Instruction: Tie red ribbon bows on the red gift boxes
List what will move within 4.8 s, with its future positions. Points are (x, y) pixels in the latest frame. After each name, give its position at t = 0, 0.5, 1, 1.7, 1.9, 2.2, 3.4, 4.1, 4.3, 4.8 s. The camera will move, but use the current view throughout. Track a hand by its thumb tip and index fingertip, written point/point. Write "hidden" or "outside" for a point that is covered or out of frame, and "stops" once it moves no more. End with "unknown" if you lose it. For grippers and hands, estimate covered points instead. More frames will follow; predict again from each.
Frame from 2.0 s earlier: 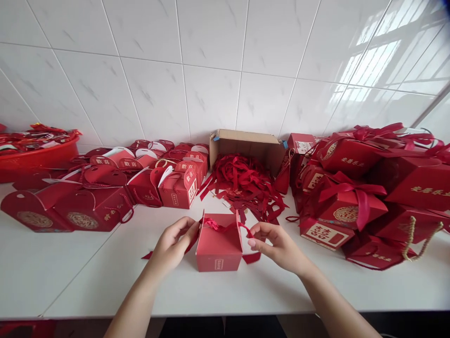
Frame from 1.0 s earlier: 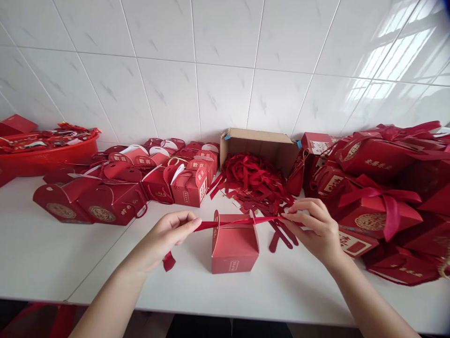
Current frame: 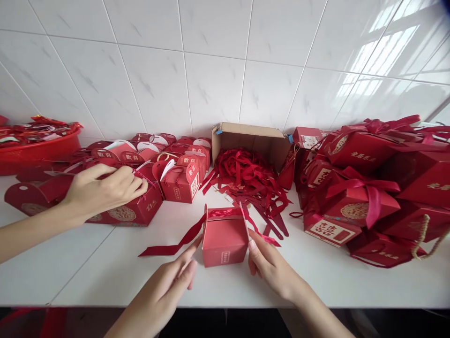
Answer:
red satin ribbon: (224, 214) (223, 210) (222, 215) (224, 216) (224, 216) (224, 217) (225, 165) (224, 182) (221, 190) (225, 180)
left hand: (194, 265)/(188, 290) (155, 220)/(155, 206) (144, 212)/(142, 227) (152, 183)/(155, 187) (167, 174)/(169, 167) (202, 161)/(211, 153) (228, 165)/(226, 180) (219, 173)/(214, 195) (215, 171)/(201, 191) (217, 198)/(216, 182)
right hand: (250, 243)/(238, 233) (273, 204)/(265, 202) (286, 193)/(290, 194) (305, 180)/(306, 182) (294, 167)/(292, 170) (261, 145)/(260, 165) (234, 162)/(223, 162) (238, 176)/(222, 178) (236, 182)/(220, 185) (250, 177)/(232, 174)

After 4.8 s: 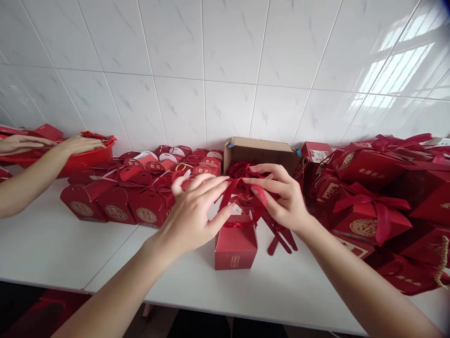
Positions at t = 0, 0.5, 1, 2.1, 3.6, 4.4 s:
red satin ribbon: (238, 190) (240, 222) (235, 222) (236, 230) (236, 229) (244, 233)
left hand: (231, 204)/(230, 191) (171, 254)/(174, 249) (222, 223)/(216, 218) (206, 224)/(190, 235) (234, 231)/(228, 229) (221, 232)/(207, 238)
right hand: (259, 187)/(244, 184) (288, 232)/(291, 242) (249, 218)/(252, 226) (264, 224)/(284, 236) (240, 231)/(261, 235) (271, 226)/(265, 230)

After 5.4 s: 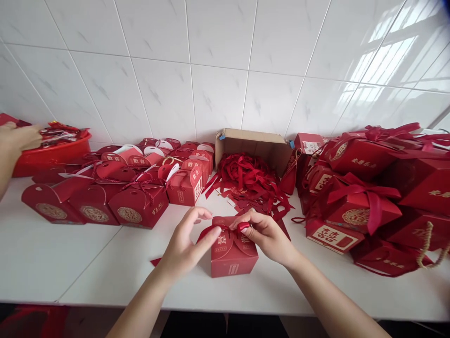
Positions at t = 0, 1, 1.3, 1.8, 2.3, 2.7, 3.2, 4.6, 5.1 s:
small red gift box: (233, 248) (228, 249) (228, 250) (225, 250) (227, 250) (228, 254) (224, 254) (221, 261) (221, 262)
red satin ribbon: (233, 229) (229, 222) (228, 219) (227, 222) (227, 227) (229, 223) (231, 222) (234, 250) (232, 250)
left hand: (217, 226)/(213, 223) (222, 207)/(225, 217) (220, 225)/(221, 227) (227, 223)/(226, 226) (225, 228)/(225, 228) (226, 224)/(226, 224) (225, 226)/(226, 227) (218, 229)/(220, 230) (221, 235)/(217, 235)
right hand: (239, 225)/(236, 232) (230, 225)/(232, 241) (233, 222)/(237, 220) (236, 227)/(228, 221) (232, 229)/(228, 231) (228, 227)/(235, 243) (232, 218)/(228, 236) (243, 243)/(220, 252) (243, 242)/(220, 253)

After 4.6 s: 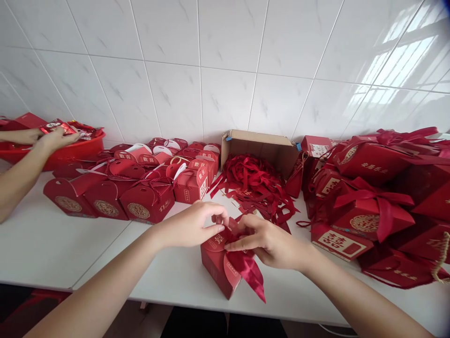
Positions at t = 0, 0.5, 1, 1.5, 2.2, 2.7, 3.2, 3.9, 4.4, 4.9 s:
small red gift box: (225, 260) (225, 261) (225, 261) (227, 261) (230, 262) (233, 262) (235, 262) (234, 263) (358, 277) outside
red satin ribbon: (238, 250) (236, 249) (236, 249) (234, 249) (234, 243) (236, 242) (236, 241) (233, 244) (361, 260) outside
left hand: (222, 228)/(224, 229) (226, 234)/(222, 234) (230, 240)/(221, 241) (229, 240)/(220, 236) (239, 229)/(233, 239) (238, 237)/(234, 241) (239, 236)/(235, 240) (237, 241)/(234, 243) (217, 258)/(218, 224) (197, 253)/(195, 237)
right hand: (247, 243)/(224, 251) (247, 242)/(224, 252) (243, 243)/(224, 253) (242, 245)/(224, 252) (247, 235)/(237, 237) (254, 221)/(253, 215) (241, 222)/(252, 238) (253, 224)/(262, 238) unknown

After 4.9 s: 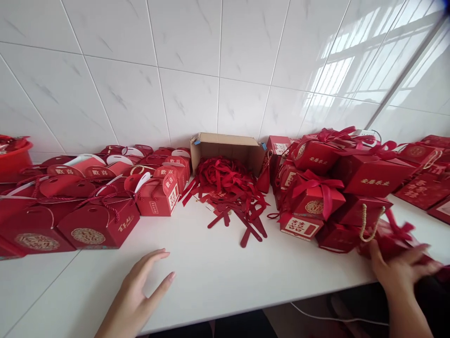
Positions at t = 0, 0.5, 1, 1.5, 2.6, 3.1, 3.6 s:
small red gift box: (387, 244) (384, 237) (381, 231) stops
large dark red hexagonal gift box: (373, 176) (373, 176) (383, 188) (390, 197) (380, 199) (380, 199) hidden
red gift box with gold lettering: hidden hidden hidden (354, 158) (365, 163) (364, 166) (358, 169)
right hand: (370, 233)/(417, 236) (348, 184)/(422, 159) unknown

